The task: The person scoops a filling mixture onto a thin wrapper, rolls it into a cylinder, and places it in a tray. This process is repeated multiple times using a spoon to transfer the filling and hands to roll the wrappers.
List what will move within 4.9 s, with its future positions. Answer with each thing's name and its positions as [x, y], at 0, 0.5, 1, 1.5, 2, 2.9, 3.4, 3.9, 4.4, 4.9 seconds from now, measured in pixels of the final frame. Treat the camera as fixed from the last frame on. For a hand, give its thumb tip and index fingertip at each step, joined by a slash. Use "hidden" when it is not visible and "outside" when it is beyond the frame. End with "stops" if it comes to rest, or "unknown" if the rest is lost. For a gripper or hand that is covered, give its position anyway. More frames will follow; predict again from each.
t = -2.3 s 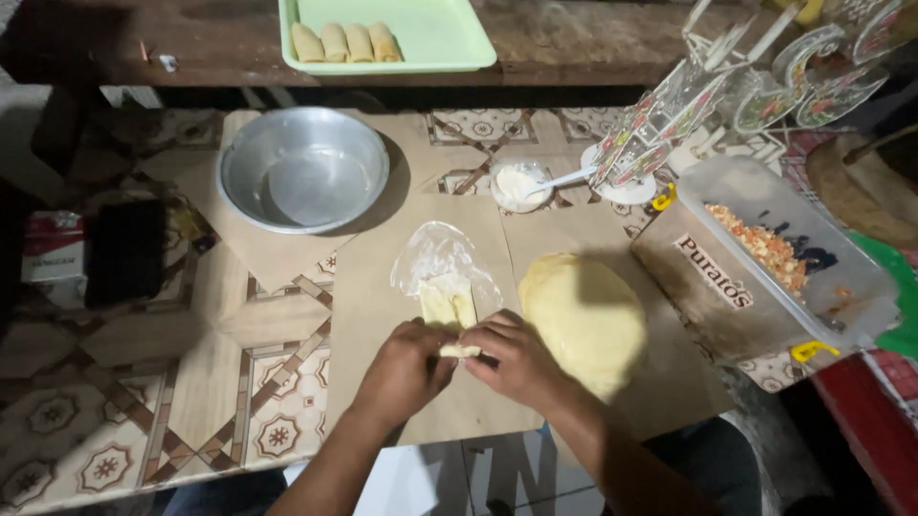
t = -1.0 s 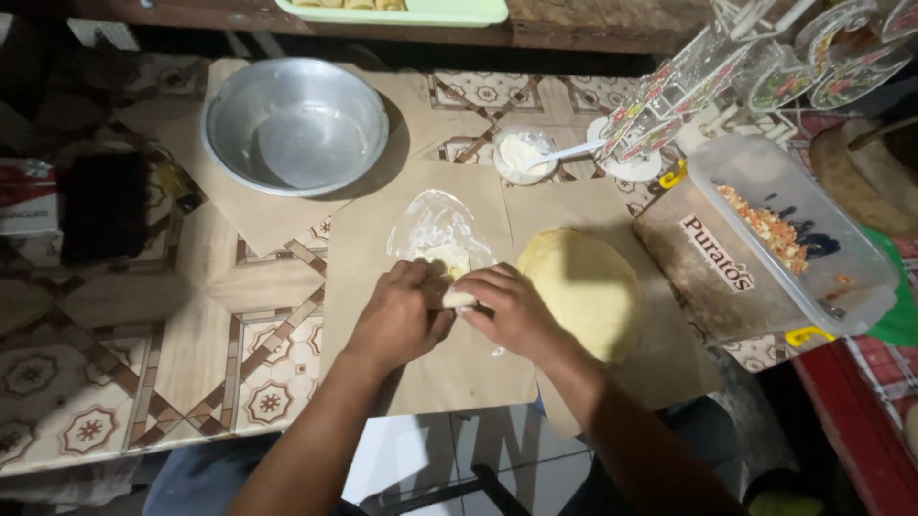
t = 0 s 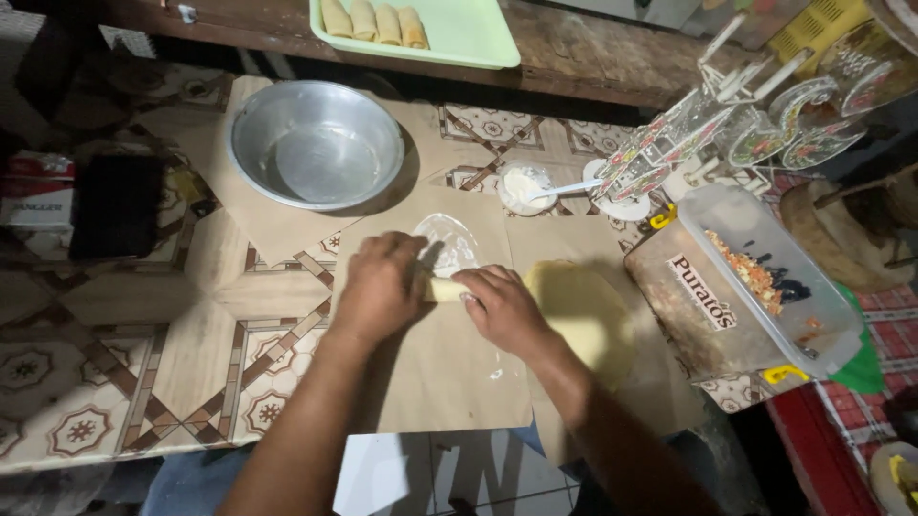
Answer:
pale yellow spring roll: [445, 290] [453, 281] [445, 276] [436, 261] [416, 253] [442, 17] [425, 21] [439, 34] stops
thin round wrapper: [579, 324] [579, 324] [579, 324] [579, 324] [579, 324] [579, 324] [579, 324] [579, 324] [579, 324] [584, 342]
left hand: [426, 293]/[427, 248] [441, 297]/[447, 272] [426, 279]/[426, 234] [400, 266]/[400, 224] [464, 285]/[385, 204] [469, 295]/[464, 264] [467, 293]/[463, 260] [441, 295]/[449, 300] [610, 294]/[618, 271] [632, 287]/[620, 280]
right hand: [467, 295]/[454, 279] [472, 281]/[453, 268] [460, 283]/[447, 264] [445, 275]/[435, 250] [413, 244]/[409, 228] [442, 7]/[451, 7] [438, 16]/[425, 19] [615, 142]/[611, 120] [629, 312]/[630, 294] [615, 304]/[614, 292]

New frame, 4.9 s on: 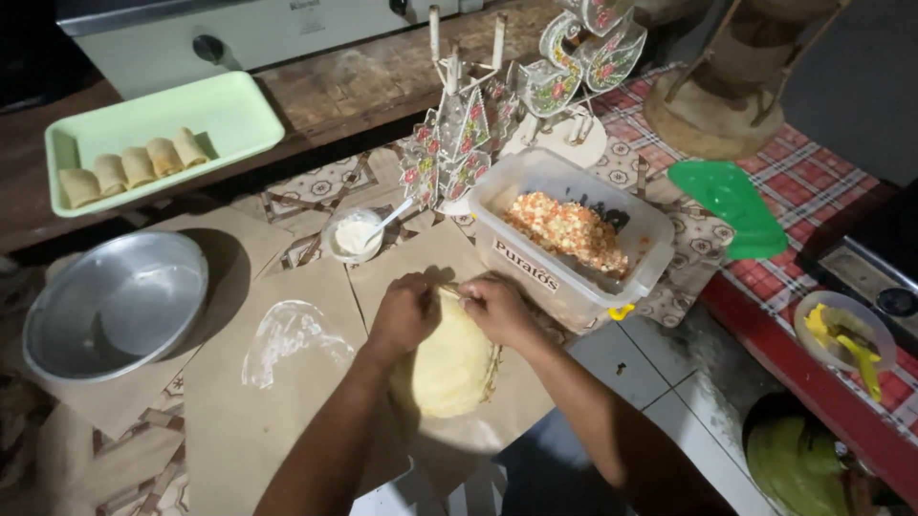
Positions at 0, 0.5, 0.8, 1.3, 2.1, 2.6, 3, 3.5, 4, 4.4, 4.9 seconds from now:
thin round wrapper: [449, 353] [436, 347] [433, 344] [432, 345] [435, 344] [443, 356] [430, 345] [384, 317] [315, 297] [294, 426] [303, 416]
left hand: [449, 292]/[442, 288] [461, 321]/[460, 313] [492, 356]/[483, 324] [489, 343]/[485, 332] [468, 331]/[462, 321] [426, 326]/[412, 293] [430, 361]/[416, 346] [344, 320]/[347, 313] [254, 312]/[261, 274] [226, 390]/[232, 348] [223, 375]/[224, 362]
right hand: [462, 305]/[457, 294] [482, 317]/[478, 307] [528, 338]/[524, 332] [549, 340]/[545, 341] [542, 347]/[539, 343] [451, 328]/[425, 301] [445, 325]/[427, 309] [383, 266]/[379, 251] [354, 261]/[341, 252] [312, 355]/[302, 343] [328, 343]/[311, 335]

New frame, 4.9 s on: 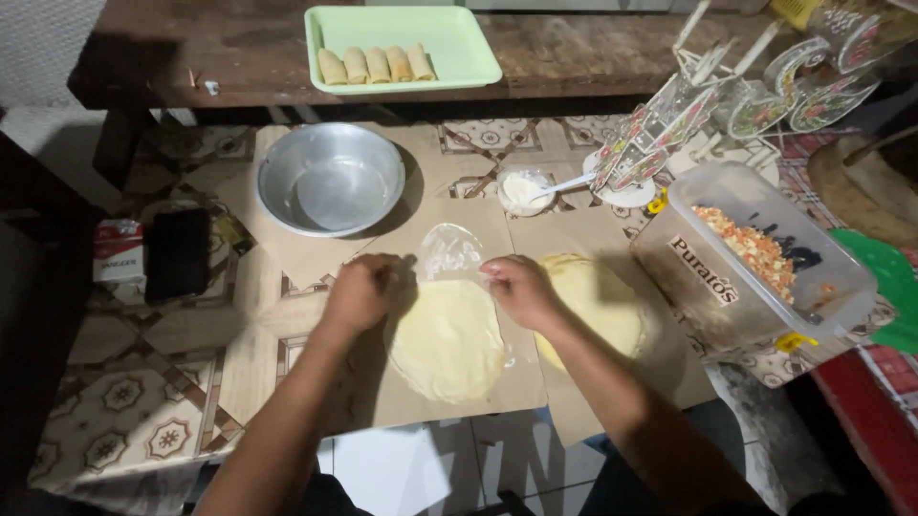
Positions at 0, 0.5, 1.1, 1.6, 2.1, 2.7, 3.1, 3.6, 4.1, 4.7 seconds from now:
thin round wrapper: [446, 340] [450, 343] [445, 341] [447, 321] stops
metal spoon: hidden hidden hidden hidden hidden [799, 249] [820, 229] [717, 225] [713, 223] [735, 222]
metal spoon: hidden hidden hidden hidden hidden [786, 250] [753, 218] [716, 181] [739, 169] [748, 165]
left hand: [405, 278]/[404, 268] [439, 296]/[440, 286] [431, 278]/[443, 256] [428, 273]/[437, 258] [732, 243]/[740, 239] [778, 261]/[785, 247] [780, 234]/[783, 227] [723, 184]/[718, 185] [726, 172]/[737, 167] [732, 170]/[745, 163]
right hand: [490, 283]/[480, 270] [462, 291]/[461, 285] [466, 276]/[455, 272] [524, 284]/[518, 273] [819, 278]/[810, 281] [790, 263]/[794, 263] [816, 240]/[811, 234] [734, 237]/[726, 233] [695, 244]/[697, 255] [751, 233]/[726, 229]

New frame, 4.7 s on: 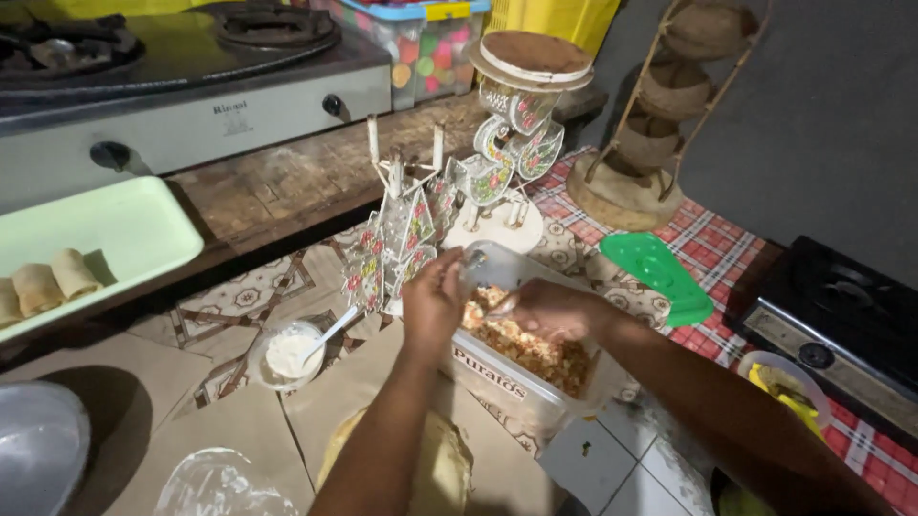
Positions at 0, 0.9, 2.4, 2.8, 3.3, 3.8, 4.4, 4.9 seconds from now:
metal spoon: [495, 310] [492, 315] outside outside outside outside outside outside
metal spoon: [470, 261] [450, 240] outside outside outside outside outside outside
left hand: [458, 270]/[467, 259] [411, 257]/[421, 242] outside outside outside outside outside outside
right hand: [510, 318]/[493, 317] [521, 324]/[499, 328] outside outside outside outside outside outside

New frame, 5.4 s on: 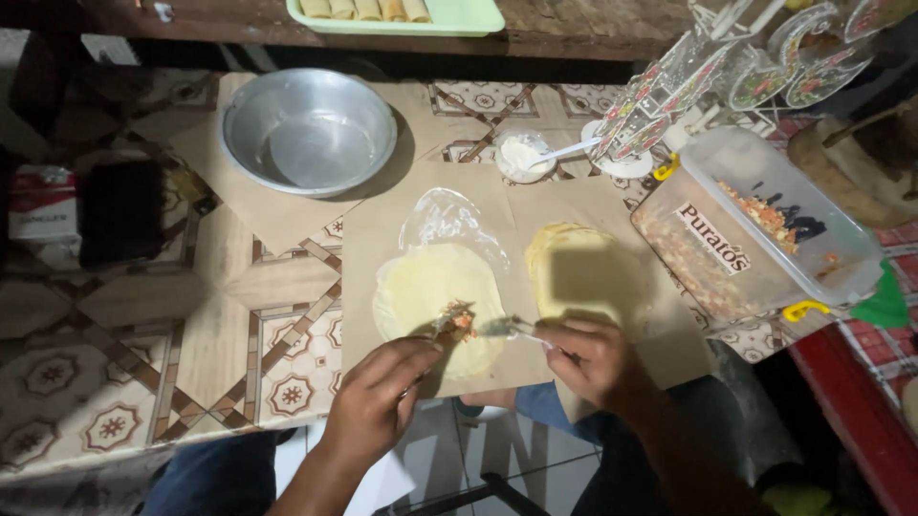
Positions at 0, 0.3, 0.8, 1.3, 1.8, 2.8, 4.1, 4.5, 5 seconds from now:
metal spoon: [511, 331] [504, 327] [503, 312] [738, 201] [739, 204] [740, 207] hidden [751, 216] [660, 200]
metal spoon: [440, 334] [444, 334] [428, 327] [455, 308] [483, 282] [478, 270] [480, 276] [483, 272] [422, 241]
left hand: [415, 370]/[436, 354] [424, 371]/[446, 351] [411, 359]/[423, 340] [423, 347]/[442, 328] [456, 300]/[473, 290] [453, 303]/[471, 283] [464, 304]/[480, 287] [462, 302]/[479, 286] [402, 259]/[415, 246]
right hand: [551, 344]/[530, 329] [538, 342]/[522, 330] [540, 335]/[521, 321] [731, 239]/[731, 250] [725, 205]/[718, 204] [739, 226]/[726, 223] [738, 240]/[730, 243] [768, 231]/[748, 225] [709, 217]/[690, 209]

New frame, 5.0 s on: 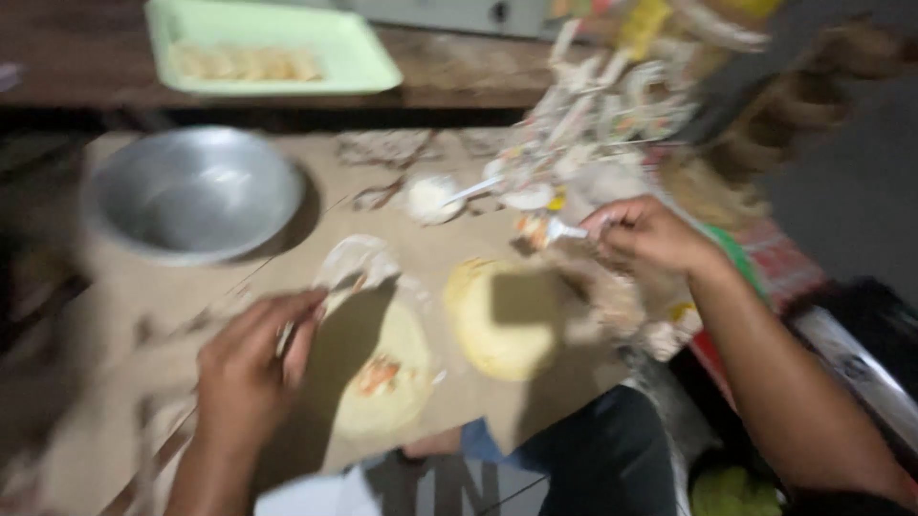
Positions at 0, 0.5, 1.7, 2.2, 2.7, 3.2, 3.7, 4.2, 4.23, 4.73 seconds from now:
metal spoon: [556, 229] [407, 344] [422, 351] [431, 346] [446, 362] [439, 352] [406, 348] [489, 290] [522, 270] hidden
metal spoon: [333, 295] [355, 372] [328, 363] [362, 379] [358, 377] [343, 361] [366, 388] [346, 337] [345, 321] hidden
left hand: [313, 316]/[326, 301] [335, 414]/[349, 391] [309, 388]/[316, 378] [349, 400]/[357, 382] [347, 397]/[357, 380] [327, 391]/[334, 372] [356, 409]/[367, 389] [303, 360]/[307, 350] [300, 347]/[303, 338] [712, 273]/[716, 267]
right hand: [598, 240]/[582, 235] [448, 348]/[425, 344] [463, 361]/[444, 347] [480, 358]/[454, 349] [485, 367]/[466, 357] [480, 360]/[459, 347] [447, 363]/[425, 348] [530, 338]/[519, 313] [557, 328]/[547, 305] unknown

